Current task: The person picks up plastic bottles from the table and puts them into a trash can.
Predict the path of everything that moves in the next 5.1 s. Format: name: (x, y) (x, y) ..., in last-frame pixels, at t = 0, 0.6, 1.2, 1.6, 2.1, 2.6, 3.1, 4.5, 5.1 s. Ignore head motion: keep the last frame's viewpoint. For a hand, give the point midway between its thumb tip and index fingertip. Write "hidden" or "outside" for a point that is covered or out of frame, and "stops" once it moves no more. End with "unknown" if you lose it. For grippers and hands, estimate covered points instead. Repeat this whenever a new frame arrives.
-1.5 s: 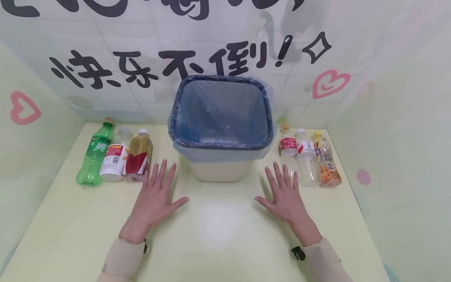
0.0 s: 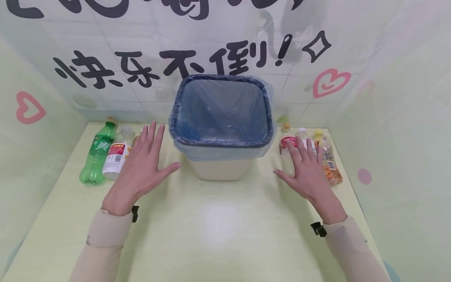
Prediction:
left hand: (166, 145) (165, 134) (172, 128) (180, 122) (180, 115) (189, 115) stops

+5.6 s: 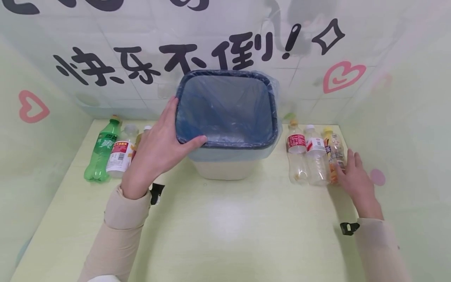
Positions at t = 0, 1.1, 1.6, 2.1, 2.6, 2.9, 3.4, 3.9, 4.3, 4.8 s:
yellow-capped bottle with orange label: (335, 157) (335, 154) (334, 153) (337, 152) (334, 147) (335, 140) (332, 130) (334, 120) (332, 113) (330, 101)
right hand: (337, 156) (332, 158) (333, 159) (338, 156) (336, 151) (338, 144) (335, 135) (340, 126) (341, 120) (342, 109)

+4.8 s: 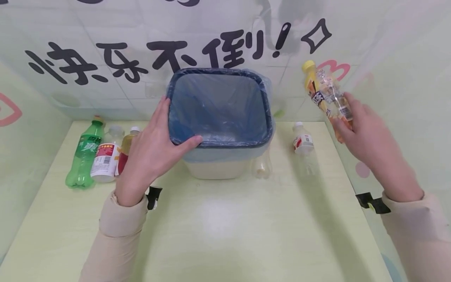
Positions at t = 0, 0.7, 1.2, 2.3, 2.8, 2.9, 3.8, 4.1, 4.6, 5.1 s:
yellow-capped bottle with orange label: (328, 98) (320, 84) (301, 80) (260, 78) (241, 83) (238, 84) (219, 84) (213, 88) (214, 97) (208, 137)
right hand: (332, 106) (327, 95) (307, 89) (267, 90) (250, 95) (248, 95) (230, 96) (224, 98) (224, 105) (219, 107)

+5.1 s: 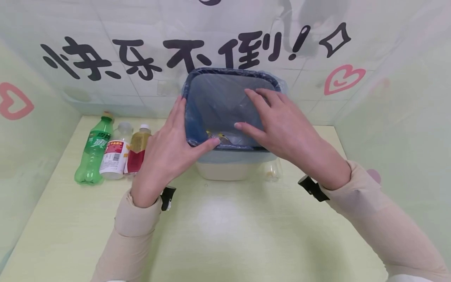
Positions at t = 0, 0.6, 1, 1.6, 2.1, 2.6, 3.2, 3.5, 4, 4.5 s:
right hand: (236, 109) (247, 103) (266, 102) (285, 102) (308, 107) unknown

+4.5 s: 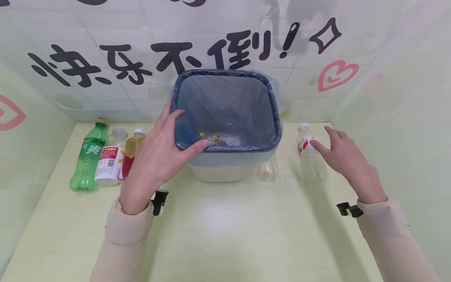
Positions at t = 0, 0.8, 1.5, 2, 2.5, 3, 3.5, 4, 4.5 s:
clear water bottle with white cap and red-white label: (311, 153) (311, 153) (311, 153) (311, 153) (310, 151) (309, 151) (309, 149) (312, 138) (314, 127)
left hand: (189, 124) (184, 123) (180, 124) (180, 124) (181, 123) (180, 123) stops

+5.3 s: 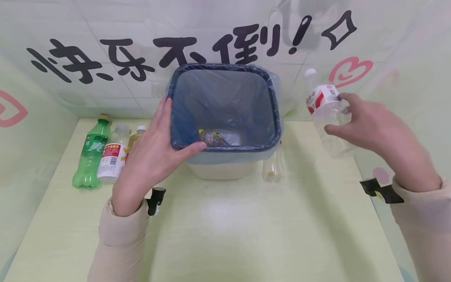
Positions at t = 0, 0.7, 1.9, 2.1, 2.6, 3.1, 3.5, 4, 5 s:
clear water bottle with white cap and red-white label: (328, 112) (332, 97) (279, 83) (265, 86) (252, 88) (234, 92) (226, 98) (219, 136) (219, 136)
right hand: (327, 111) (333, 95) (278, 81) (264, 83) (253, 88) (233, 92) (224, 97) (217, 99) (245, 95)

